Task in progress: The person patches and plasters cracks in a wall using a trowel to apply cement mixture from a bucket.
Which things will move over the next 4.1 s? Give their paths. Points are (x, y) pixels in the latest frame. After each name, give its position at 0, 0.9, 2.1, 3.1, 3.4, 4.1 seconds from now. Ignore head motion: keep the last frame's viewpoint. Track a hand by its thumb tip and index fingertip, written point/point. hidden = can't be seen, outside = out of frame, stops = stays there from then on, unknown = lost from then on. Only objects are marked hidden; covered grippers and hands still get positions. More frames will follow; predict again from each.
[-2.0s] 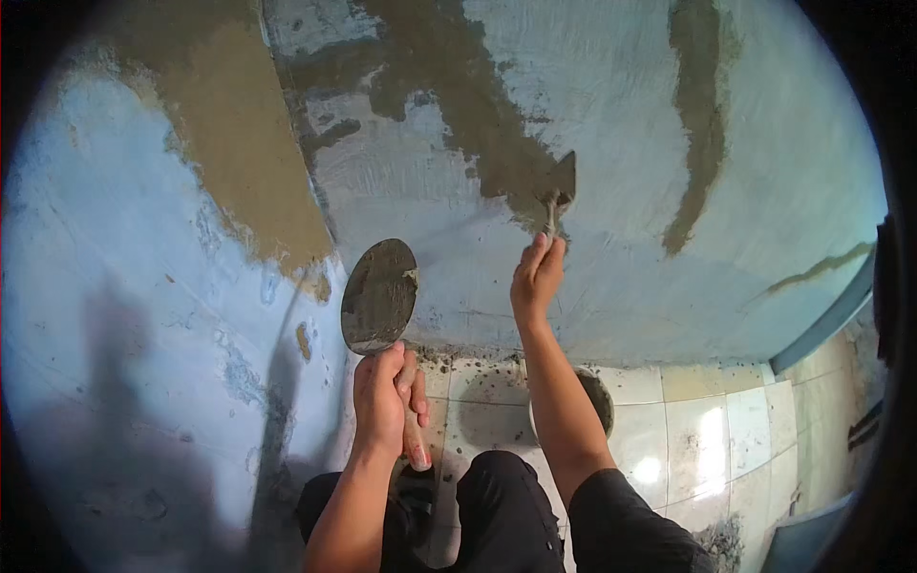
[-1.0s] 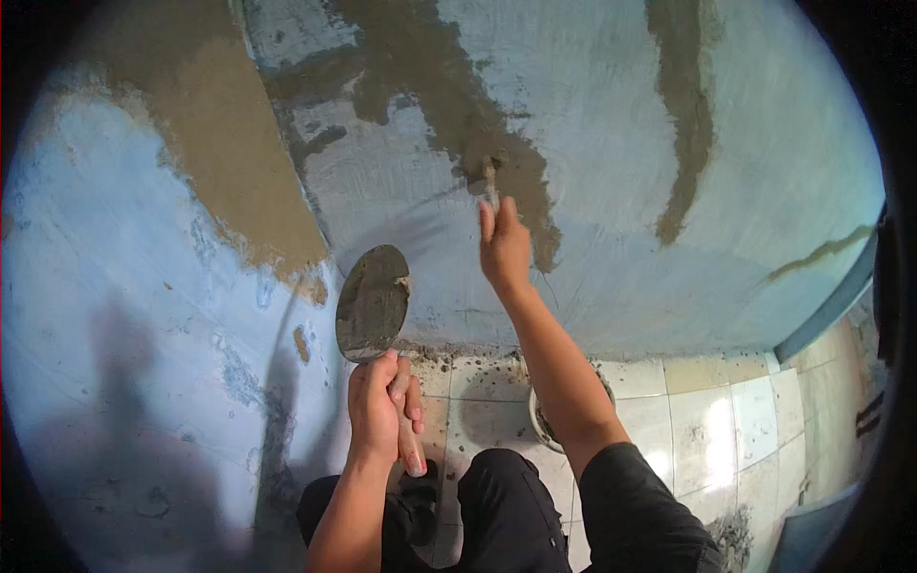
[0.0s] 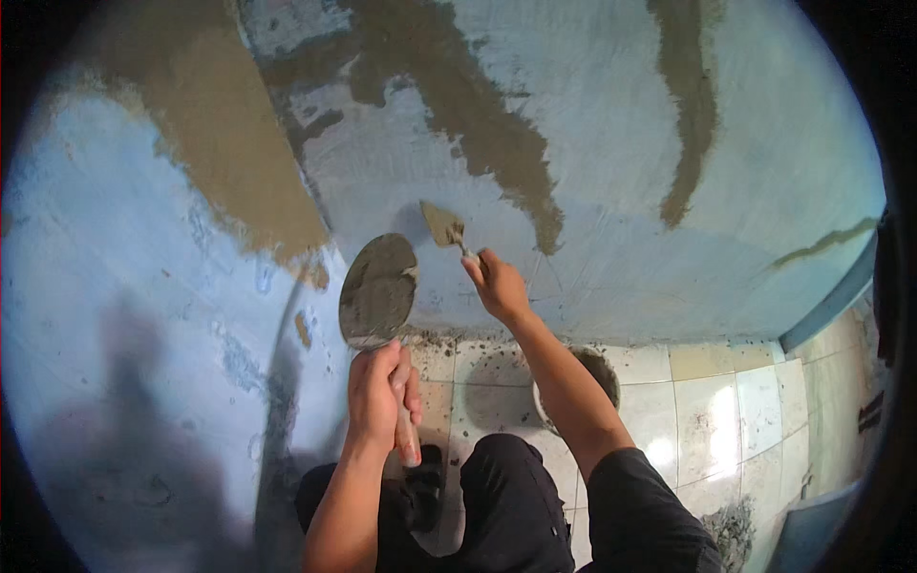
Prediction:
large oval-bladed trowel with wooden handle: (380, 311) (442, 345) (447, 368) (405, 302) (391, 290) (400, 293)
small pointed trowel: (451, 233) (578, 395) (565, 395) (367, 13) outside (319, 3)
left hand: (392, 343)/(391, 388) (445, 387)/(443, 402) (446, 407)/(445, 426) (427, 332)/(430, 362) (416, 313)/(420, 350) (421, 319)/(425, 354)
right hand: (475, 260)/(486, 261) (597, 407)/(604, 406) (586, 404)/(584, 418) (411, 59)/(420, 52) (352, 8)/outside (351, 46)/(360, 20)

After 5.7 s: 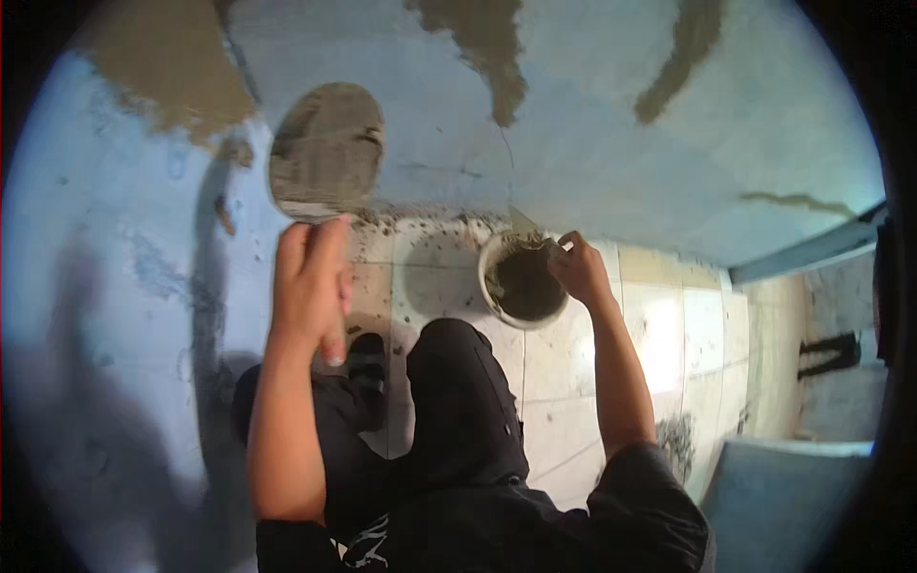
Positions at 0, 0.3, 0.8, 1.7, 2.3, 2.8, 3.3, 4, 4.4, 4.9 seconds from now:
large oval-bladed trowel with wooden handle: (327, 175) (337, 202) (332, 212) (342, 219) (394, 218) (406, 216) (354, 214) (359, 222) (361, 222) (386, 223)
small pointed trowel: (532, 233) (525, 288) (504, 295) (499, 281) (534, 260) (486, 226) (501, 280) (485, 287) (487, 285) (522, 257)
left hand: (352, 216)/(351, 241) (336, 246)/(335, 286) (331, 258)/(332, 301) (344, 270)/(339, 303) (396, 261)/(387, 291) (423, 258)/(409, 291) (359, 252)/(353, 305) (356, 259)/(352, 316) (362, 259)/(353, 313) (391, 257)/(381, 304)
right hand: (548, 256)/(555, 247) (546, 295)/(547, 293) (531, 305)/(540, 307) (519, 294)/(517, 305) (549, 290)/(536, 300) (550, 253)/(552, 225) (527, 293)/(531, 290) (503, 296)/(507, 306) (509, 302)/(504, 310) (542, 290)/(528, 289)

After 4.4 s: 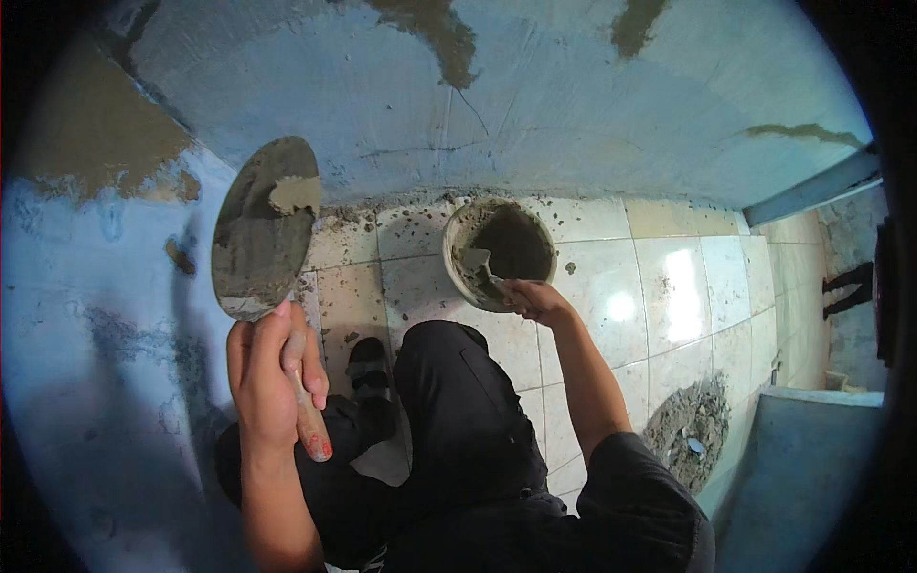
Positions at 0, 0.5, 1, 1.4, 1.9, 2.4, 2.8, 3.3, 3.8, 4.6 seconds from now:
large oval-bladed trowel with wooden handle: (266, 251) (306, 240) (308, 236) (325, 242) (241, 245) (251, 257) (247, 256) (250, 260) (249, 262) (416, 253)
small pointed trowel: (483, 266) (512, 233) (502, 247) (440, 238) (502, 254) (482, 261) (477, 271) (493, 262) (465, 246) (468, 254)
left hand: (276, 296)/(282, 363) (321, 280)/(321, 340) (324, 285)/(322, 340) (348, 299)/(345, 338) (251, 279)/(268, 349) (256, 304)/(271, 351) (253, 302)/(269, 345) (252, 306)/(267, 351) (288, 288)/(299, 334) (444, 273)/(441, 263)
right hand: (511, 282)/(507, 292) (541, 269)/(524, 270) (531, 275)/(524, 283) (505, 275)/(514, 246) (535, 266)/(541, 259) (500, 268)/(502, 264) (489, 285)/(490, 282) (507, 263)/(507, 260) (479, 261)/(477, 256) (475, 279)/(478, 265)

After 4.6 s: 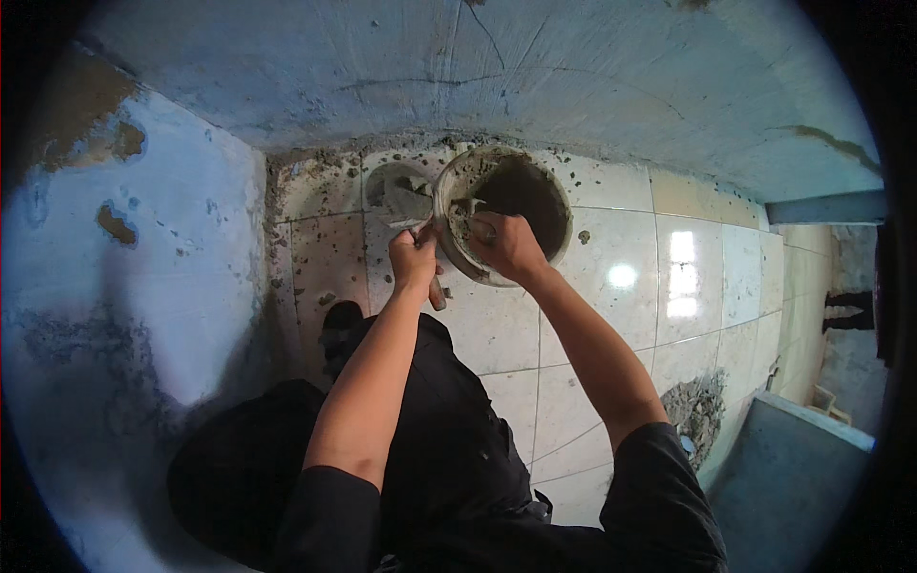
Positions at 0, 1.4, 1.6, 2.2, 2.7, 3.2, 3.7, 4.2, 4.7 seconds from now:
large oval-bladed trowel with wooden handle: (403, 205) (402, 202) (401, 202) (397, 203) (403, 201) (397, 202) (397, 206) (398, 183) (491, 107)
small pointed trowel: (466, 211) (481, 207) (474, 235) (472, 240) (507, 223) (497, 235) (495, 252) (525, 211) (551, 134)
left hand: (435, 231)/(432, 219) (437, 223)/(433, 213) (435, 223)/(430, 211) (434, 223)/(431, 214) (437, 223)/(435, 216) (437, 224)/(433, 214) (438, 218)/(435, 221) (420, 212)/(418, 205) (499, 177)/(526, 176)
right hand: (472, 242)/(476, 225) (503, 247)/(499, 233) (496, 262)/(490, 249) (498, 273)/(491, 253) (525, 235)/(530, 231) (518, 256)/(527, 251) (528, 255)/(533, 271) (570, 252)/(550, 250) (549, 217)/(575, 186)

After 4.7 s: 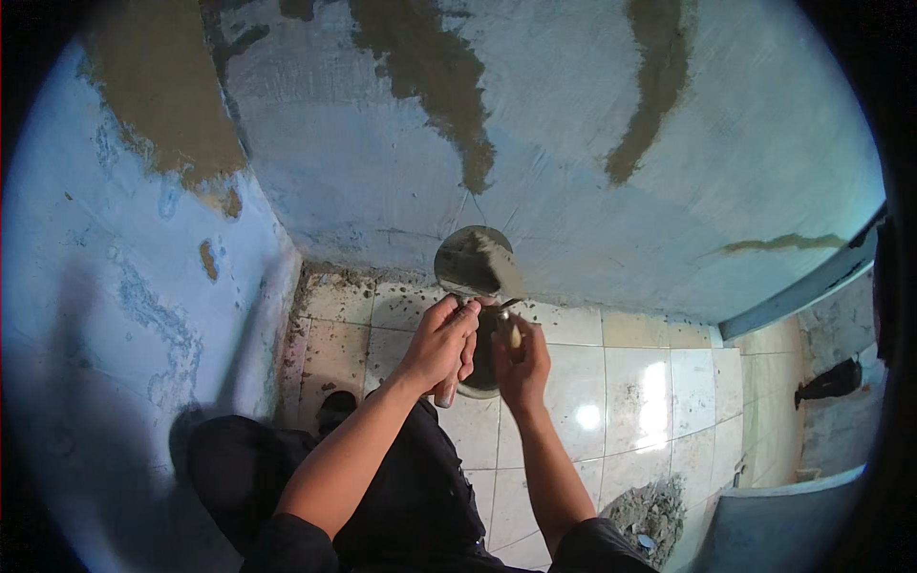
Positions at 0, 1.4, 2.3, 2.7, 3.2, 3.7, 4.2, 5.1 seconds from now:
large oval-bladed trowel with wooden handle: (473, 271) (466, 285) (354, 126) hidden hidden hidden hidden hidden
small pointed trowel: (506, 286) (563, 273) (497, 133) hidden hidden hidden hidden hidden
left hand: (472, 307)/(487, 309) (440, 331)/(440, 346) (366, 213)/(373, 225) unknown
right hand: (501, 336)/(516, 317) (527, 327)/(544, 309) (593, 190)/(560, 226) unknown

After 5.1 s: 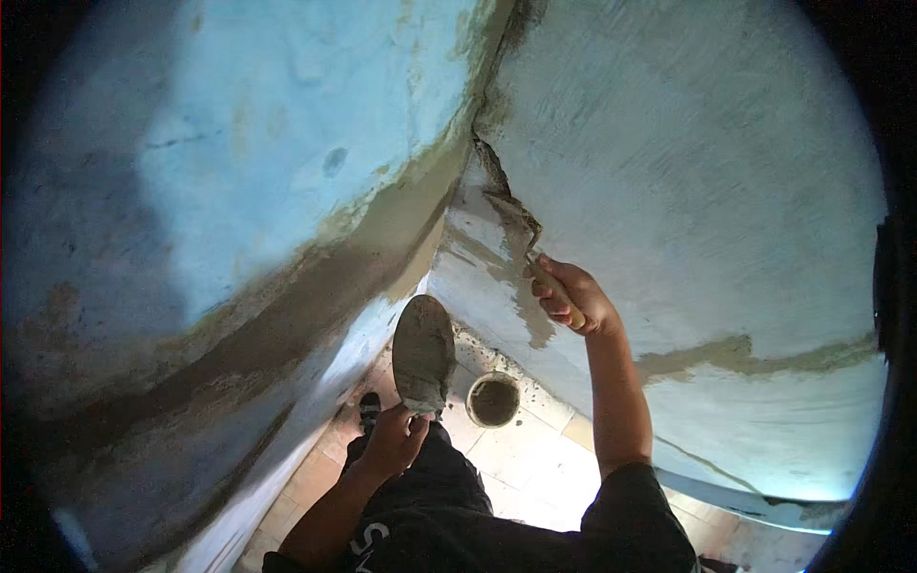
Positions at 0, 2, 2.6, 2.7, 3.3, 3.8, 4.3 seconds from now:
large oval-bladed trowel with wooden handle: (423, 365) (426, 345) (438, 350) (443, 349) (447, 313) (397, 356) (391, 359)
small pointed trowel: (523, 229) (533, 263) (512, 202) (511, 198) (560, 197) (507, 210) (531, 214)
left hand: (424, 418)/(426, 413) (439, 397)/(426, 401) (452, 410)/(441, 409) (456, 410)/(446, 407) (459, 372)/(445, 379) (411, 416)/(403, 420) (401, 418)/(394, 425)
right hand: (548, 256)/(529, 275) (537, 312)/(546, 305) (524, 238)/(546, 245) (524, 230)/(548, 237) (572, 270)/(581, 273) (498, 258)/(505, 256) (522, 269)/(533, 260)

